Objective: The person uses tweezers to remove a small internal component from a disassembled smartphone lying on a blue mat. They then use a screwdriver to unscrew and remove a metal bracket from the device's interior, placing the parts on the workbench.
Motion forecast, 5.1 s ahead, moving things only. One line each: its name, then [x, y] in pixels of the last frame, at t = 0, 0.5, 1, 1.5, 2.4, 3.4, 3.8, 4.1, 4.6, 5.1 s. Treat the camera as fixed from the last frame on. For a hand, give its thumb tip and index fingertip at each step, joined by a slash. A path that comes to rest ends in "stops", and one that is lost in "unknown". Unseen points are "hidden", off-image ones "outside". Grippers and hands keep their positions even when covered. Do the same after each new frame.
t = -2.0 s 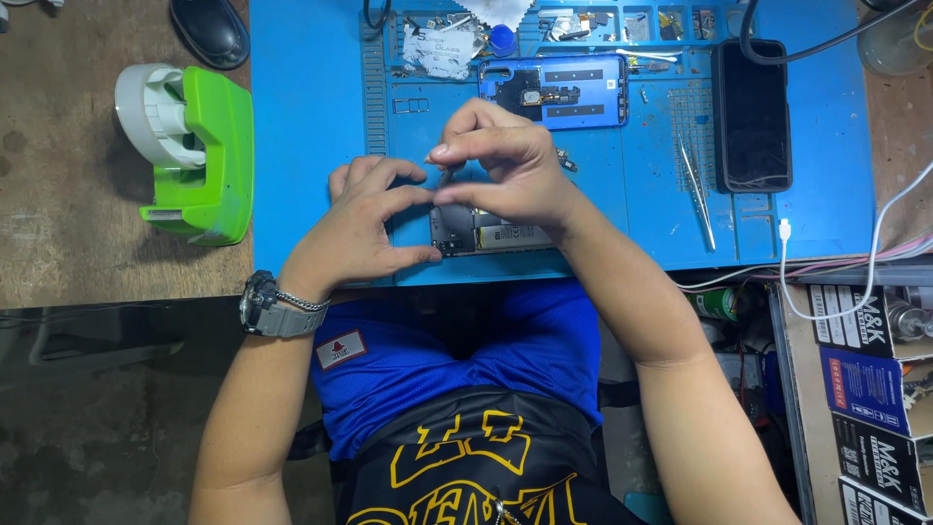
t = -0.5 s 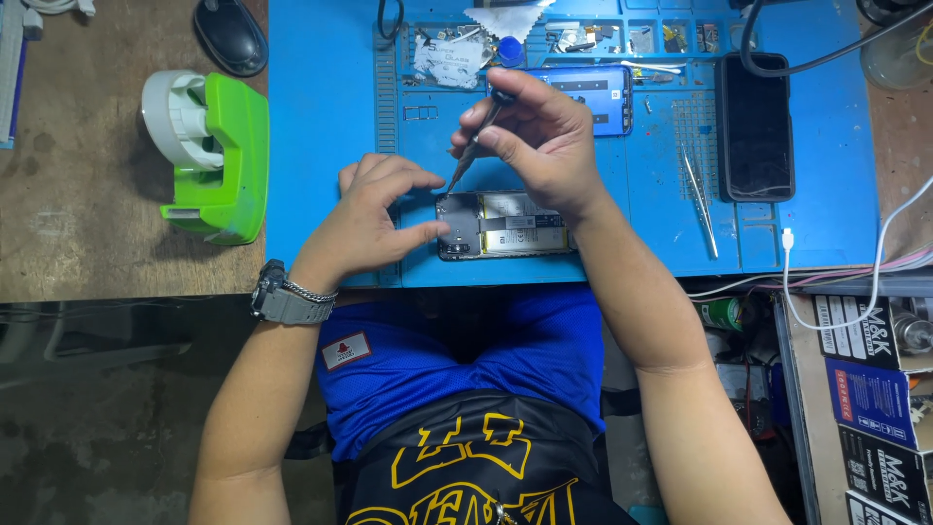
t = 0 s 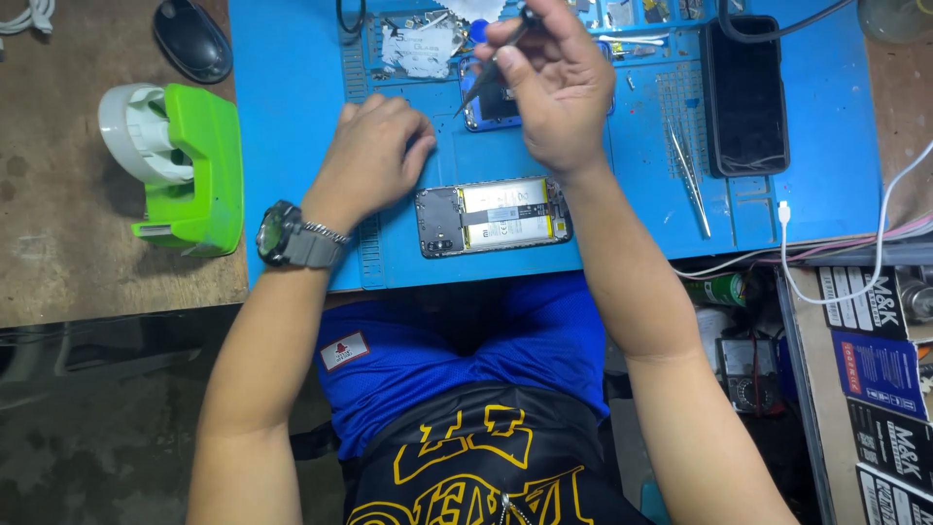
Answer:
dark precision screwdriver: [494, 67] [493, 67] [422, 181] [411, 194] [408, 203] [412, 187] [428, 164] [472, 91] [496, 53] [481, 85]
left hand: [430, 142]/[425, 147] [413, 129]/[415, 122] [431, 268]/[421, 196] [429, 262]/[417, 201] [431, 263]/[415, 207] [431, 262]/[418, 213] [427, 235]/[417, 212] [424, 172]/[416, 179] [440, 129]/[440, 131] [408, 142]/[418, 140]
right hand: [504, 50]/outside [503, 55]/outside [424, 174]/[410, 125] [415, 198]/[396, 168] [416, 201]/[394, 177] [413, 194]/[390, 153] [434, 160]/[422, 104] [487, 74]/[498, 12] [504, 47]/outside [488, 70]/[497, 6]

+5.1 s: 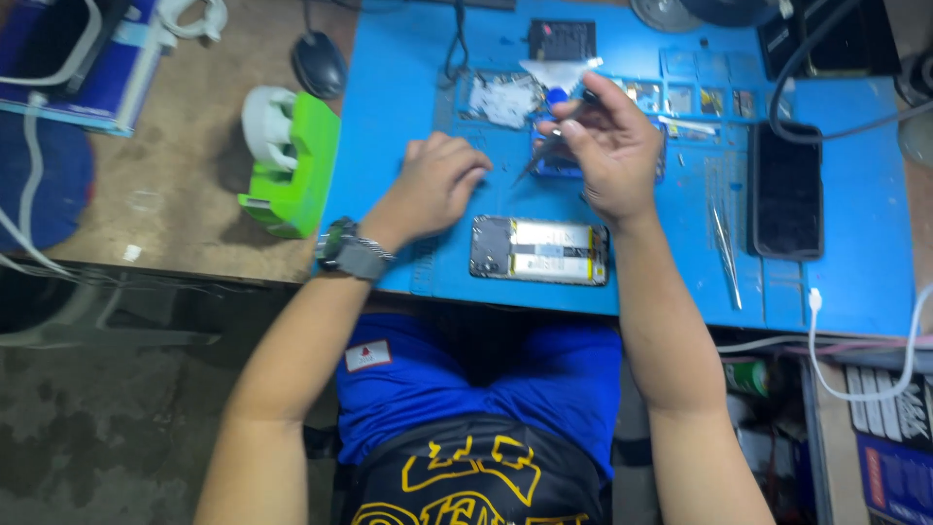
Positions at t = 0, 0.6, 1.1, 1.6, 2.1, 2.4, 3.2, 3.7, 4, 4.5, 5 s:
dark precision screwdriver: [555, 137] [499, 204] [491, 230] [493, 226] [495, 226] [496, 220] [511, 200] [504, 212] [507, 221] [506, 208] [506, 208]
left hand: [480, 174]/[488, 175] [478, 281]/[477, 225] [476, 279]/[479, 227] [477, 279]/[477, 228] [478, 279]/[483, 229] [480, 279]/[480, 242] [488, 274]/[483, 242] stops
right hand: [564, 126]/[582, 78] [496, 199]/[493, 158] [485, 233]/[484, 220] [491, 235]/[491, 206] [495, 228]/[495, 205] [498, 219]/[493, 193] [505, 203]/[503, 159] [500, 219]/[494, 187] [501, 223]/[496, 201] [500, 217]/[495, 178] [499, 215]/[493, 178]

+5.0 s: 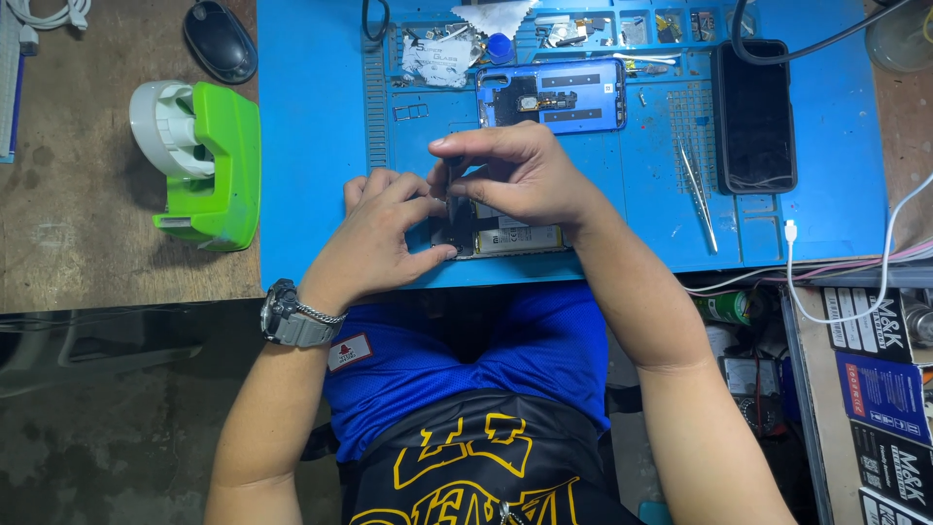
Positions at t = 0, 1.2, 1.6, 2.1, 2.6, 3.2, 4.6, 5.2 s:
dark precision screwdriver: [453, 185] [533, 76] [530, 80] [471, 171] [470, 169] [467, 186] [474, 179] [478, 170]
left hand: [454, 253]/[446, 219] [450, 161]/[445, 159] [439, 151]/[439, 149] [455, 271]/[445, 199] [456, 270]/[445, 200] [456, 267]/[446, 201] [458, 265]/[460, 219] [473, 253]/[464, 212]
right hand: [447, 193]/[432, 153] [545, 63]/[571, 1] [535, 69]/[558, 4] [469, 171]/[451, 130] [470, 167]/[457, 129] [456, 220]/[451, 178] [468, 180]/[458, 157] [475, 166]/[457, 126]

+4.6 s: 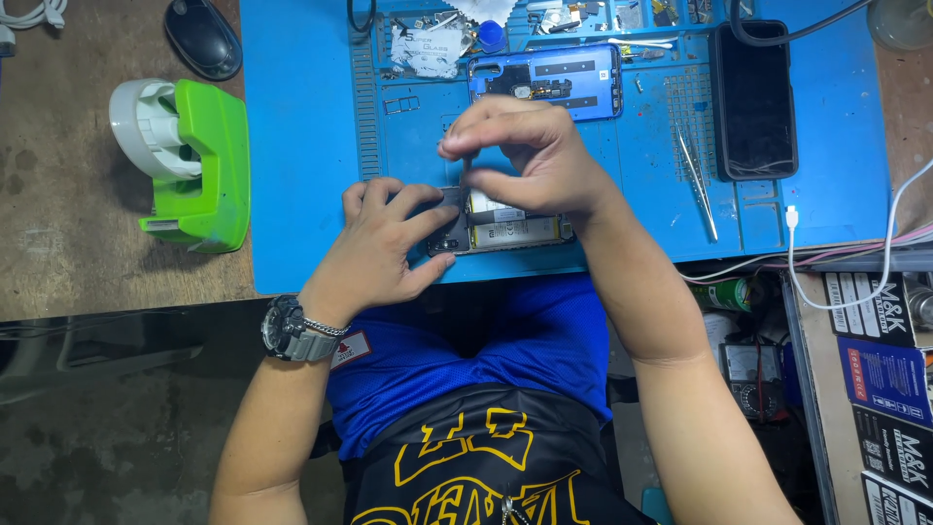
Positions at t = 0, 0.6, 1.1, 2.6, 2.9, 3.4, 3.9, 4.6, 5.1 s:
dark precision screwdriver: [466, 172] [470, 163] [495, 101] [462, 177] [462, 193] [464, 211] [462, 200] [459, 198] [457, 187]
left hand: [453, 261]/[455, 214] [468, 247]/[458, 206] [452, 186]/[444, 185] [450, 268]/[438, 191] [451, 268]/[438, 192] [451, 265]/[438, 193] [452, 265]/[435, 193] [452, 266]/[435, 193] [469, 264]/[456, 212]
right hand: [460, 173]/[449, 150] [467, 159]/[447, 117] [500, 90]/[507, 28] [460, 178]/[442, 141] [461, 188]/[444, 170] [456, 216]/[443, 206] [454, 202]/[443, 181] [456, 200]/[442, 179] [461, 195]/[439, 161]

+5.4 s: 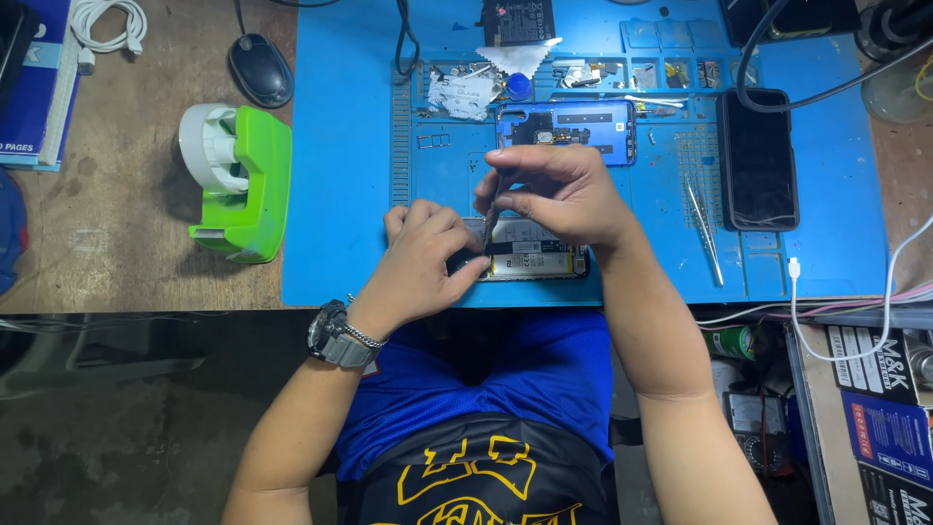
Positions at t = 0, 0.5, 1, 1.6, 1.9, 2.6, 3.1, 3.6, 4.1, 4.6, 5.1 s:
dark precision screwdriver: [494, 209] [538, 125] [500, 176] [450, 233] [446, 243] [436, 277] [442, 263] [450, 252] [456, 235] [539, 112] [538, 120]
left hand: [492, 268]/[477, 255] [469, 182]/[468, 181] [464, 254]/[463, 207] [454, 291]/[455, 235] [454, 290]/[456, 242] [454, 285]/[439, 275] [453, 283]/[444, 269] [454, 286]/[453, 265] [455, 284]/[450, 269] [460, 191]/[458, 187] [452, 191]/[458, 155]
right hand: [495, 207]/[485, 162] [549, 110]/[570, 54] [501, 169]/[501, 120] [457, 235]/[443, 199] [458, 242]/[444, 217] [447, 278]/[431, 281] [456, 253]/[438, 261] [453, 252]/[436, 242] [461, 237]/[446, 199] [558, 98]/[594, 39] [548, 109]/[579, 50]

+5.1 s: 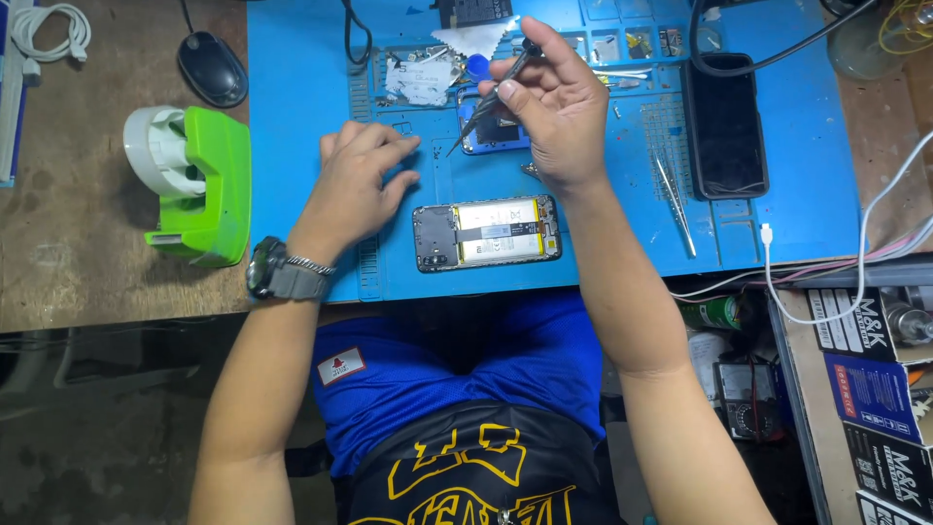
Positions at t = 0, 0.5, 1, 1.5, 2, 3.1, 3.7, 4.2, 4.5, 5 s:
dark precision screwdriver: [491, 99] [428, 212] [435, 216] [439, 250] [443, 246] [443, 227] [524, 79] [513, 86] [506, 96] [506, 98]
left hand: [416, 179]/[419, 142] [430, 275]/[427, 223] [429, 274]/[427, 224] [429, 274]/[428, 223] [428, 274]/[429, 223] [451, 277]/[443, 258] [442, 169]/[443, 164] [437, 163]/[450, 154] [455, 249]/[428, 211] [462, 241]/[430, 213]
right hand: [500, 87]/[525, 24] [431, 220]/[412, 184] [441, 223]/[419, 196] [452, 253]/[436, 250] [446, 248]/[433, 249] [447, 230]/[428, 211] [548, 57]/[574, 6] [537, 57]/[541, 38] [530, 64]/[534, 46] [521, 74]/[539, 30]

